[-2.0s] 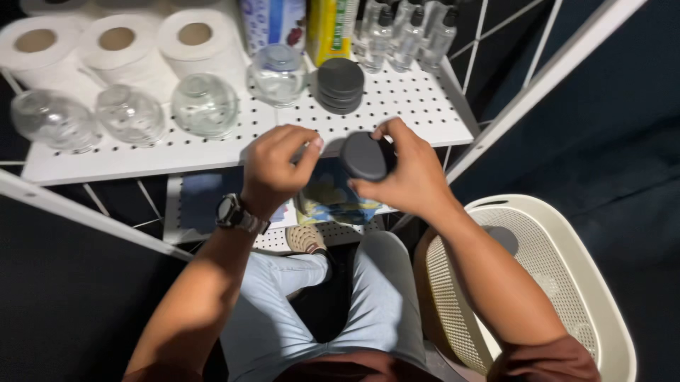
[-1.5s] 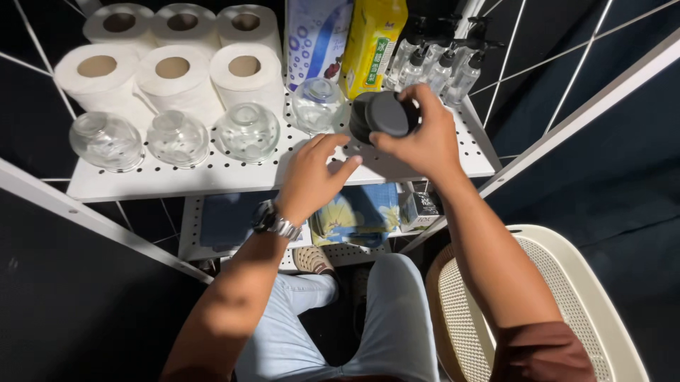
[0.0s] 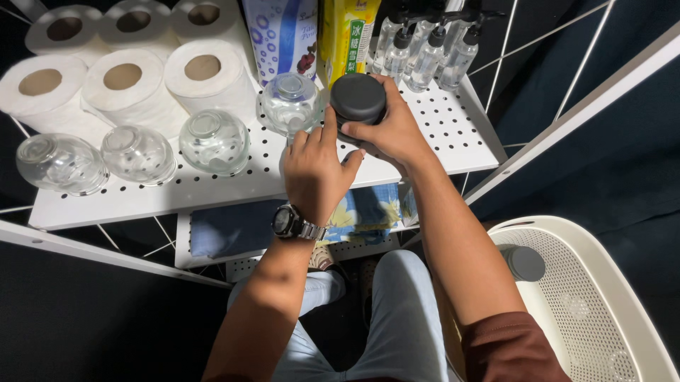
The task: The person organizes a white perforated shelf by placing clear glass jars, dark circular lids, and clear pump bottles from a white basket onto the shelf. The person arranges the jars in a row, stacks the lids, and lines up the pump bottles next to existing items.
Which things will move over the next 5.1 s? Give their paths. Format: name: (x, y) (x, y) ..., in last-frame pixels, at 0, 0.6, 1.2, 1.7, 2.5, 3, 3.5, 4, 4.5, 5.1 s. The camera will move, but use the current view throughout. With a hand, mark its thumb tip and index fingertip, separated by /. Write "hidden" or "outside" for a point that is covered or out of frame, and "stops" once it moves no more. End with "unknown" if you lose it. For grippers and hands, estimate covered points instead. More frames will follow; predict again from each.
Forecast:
dark round lid: (526, 263) (526, 263) (532, 261) (536, 259) (526, 272) (371, 79) (356, 78) (356, 80) stops
left hand: (358, 150)/(329, 108) (358, 154)/(329, 121) (370, 154)/(353, 152) (521, 291)/(519, 272) (462, 265)/(466, 239) (346, 137)/(335, 79) (344, 141)/(333, 86) (346, 146)/(333, 95) stops
right hand: (345, 127)/(363, 82) (337, 142)/(363, 88) (475, 267)/(468, 206) (522, 278)/(553, 254) (527, 303)/(530, 251) (362, 113)/(379, 64) (345, 106)/(366, 59) (363, 106)/(393, 61) (365, 99)/(385, 66) (373, 97)/(380, 69)

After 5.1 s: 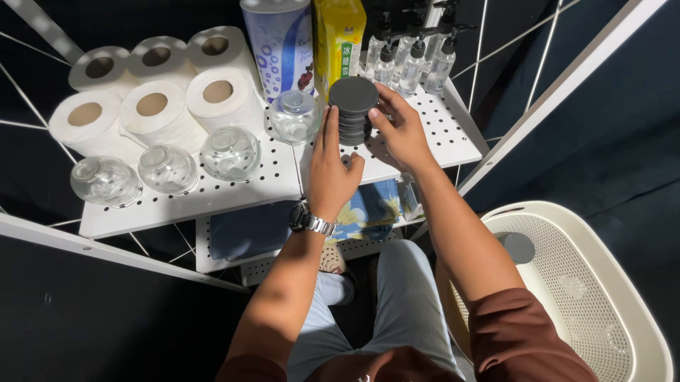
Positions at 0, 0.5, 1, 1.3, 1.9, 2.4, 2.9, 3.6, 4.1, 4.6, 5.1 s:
dark round lid: (517, 248) (517, 248) (534, 253) (526, 251) (542, 244) (408, 155) (394, 134) stops
dark round lid: hidden hidden hidden hidden hidden hidden hidden (511, 246) (526, 252) (535, 253) (487, 195)
left hand: (350, 154)/(334, 106) (355, 157)/(338, 112) (505, 254)/(521, 227) (514, 280)/(522, 266) (535, 253)/(537, 233) (400, 177)/(389, 153) (384, 164)/(378, 142) (443, 192)/(441, 181) (520, 258)/(526, 251) (526, 253)/(524, 243) (478, 203)/(471, 186)
right hand: (369, 109)/(374, 84) (413, 129)/(413, 122) (532, 258)/(554, 247) (507, 260)/(542, 251) (527, 257)/(556, 240) (399, 180)/(425, 146) (381, 156)/(401, 127) (513, 211)/(524, 214) (518, 267)/(535, 256) (525, 266)/(547, 254) (472, 222)/(497, 192)

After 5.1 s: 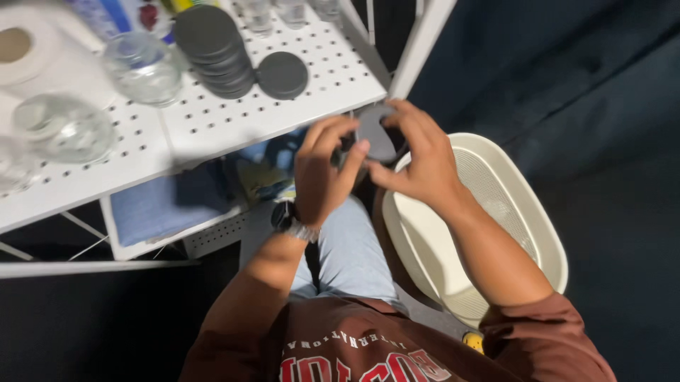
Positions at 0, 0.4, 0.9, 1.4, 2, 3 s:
dark round lid: (378, 132) (329, 51) (331, 54) (331, 51) (339, 49) (339, 49)
left hand: (365, 142)/(358, 123) (306, 111)/(291, 80) (309, 111)/(292, 72) (317, 123)/(300, 79) (330, 130)/(315, 115) (430, 199)/(434, 197)
right hand: (363, 164)/(385, 126) (321, 78)/(338, 46) (316, 73)/(336, 43) (323, 70)/(338, 33) (363, 148)/(366, 127) (432, 194)/(452, 181)

